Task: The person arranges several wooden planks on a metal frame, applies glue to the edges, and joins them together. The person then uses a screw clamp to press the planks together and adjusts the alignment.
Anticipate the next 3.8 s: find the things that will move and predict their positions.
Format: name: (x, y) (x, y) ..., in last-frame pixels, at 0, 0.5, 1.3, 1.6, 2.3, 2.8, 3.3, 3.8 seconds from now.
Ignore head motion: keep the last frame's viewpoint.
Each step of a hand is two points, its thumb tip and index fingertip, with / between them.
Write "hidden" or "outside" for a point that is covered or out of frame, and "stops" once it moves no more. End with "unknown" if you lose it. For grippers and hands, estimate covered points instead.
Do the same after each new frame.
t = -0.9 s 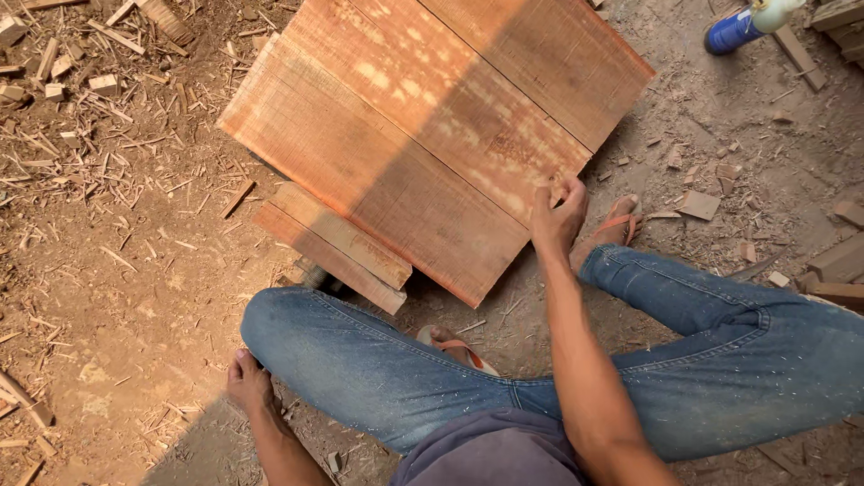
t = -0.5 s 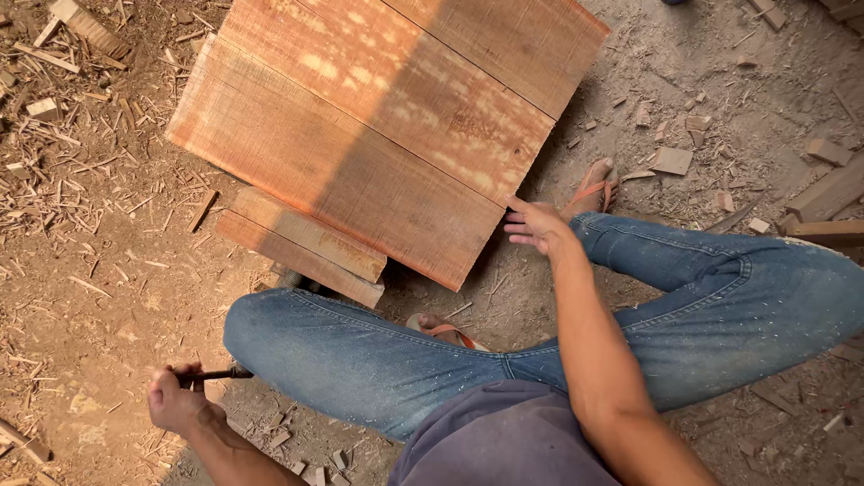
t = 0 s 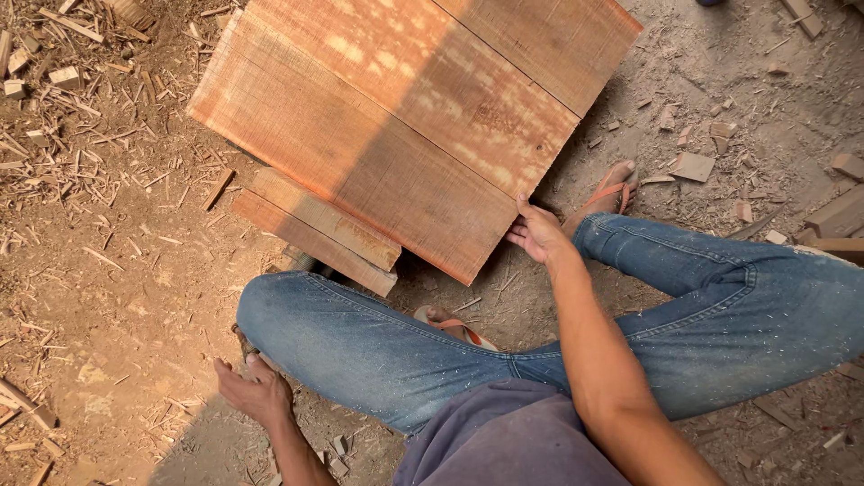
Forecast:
panel of three joined wooden planks: (412, 81) (412, 81) (412, 81) (412, 81) (412, 81) (432, 80) (436, 93) (434, 87)
metal screw clamp crank handle: (246, 346) (231, 349) (233, 349) (214, 365) (280, 376) hidden hidden hidden
left hand: (251, 356)/(219, 363) (272, 331)/(250, 345) (202, 338)/(214, 329) (152, 362)/(190, 346) (205, 298)/(208, 295) (212, 81)/(167, 107) (250, 113)/(215, 153) (249, 109)/(210, 151)
right hand: (517, 186)/(505, 199) (522, 191)/(512, 199) (518, 190)/(508, 199) (519, 191)/(510, 202) (519, 191)/(512, 204) (487, 223)/(486, 232) (463, 238)/(476, 253) (462, 235)/(479, 259)

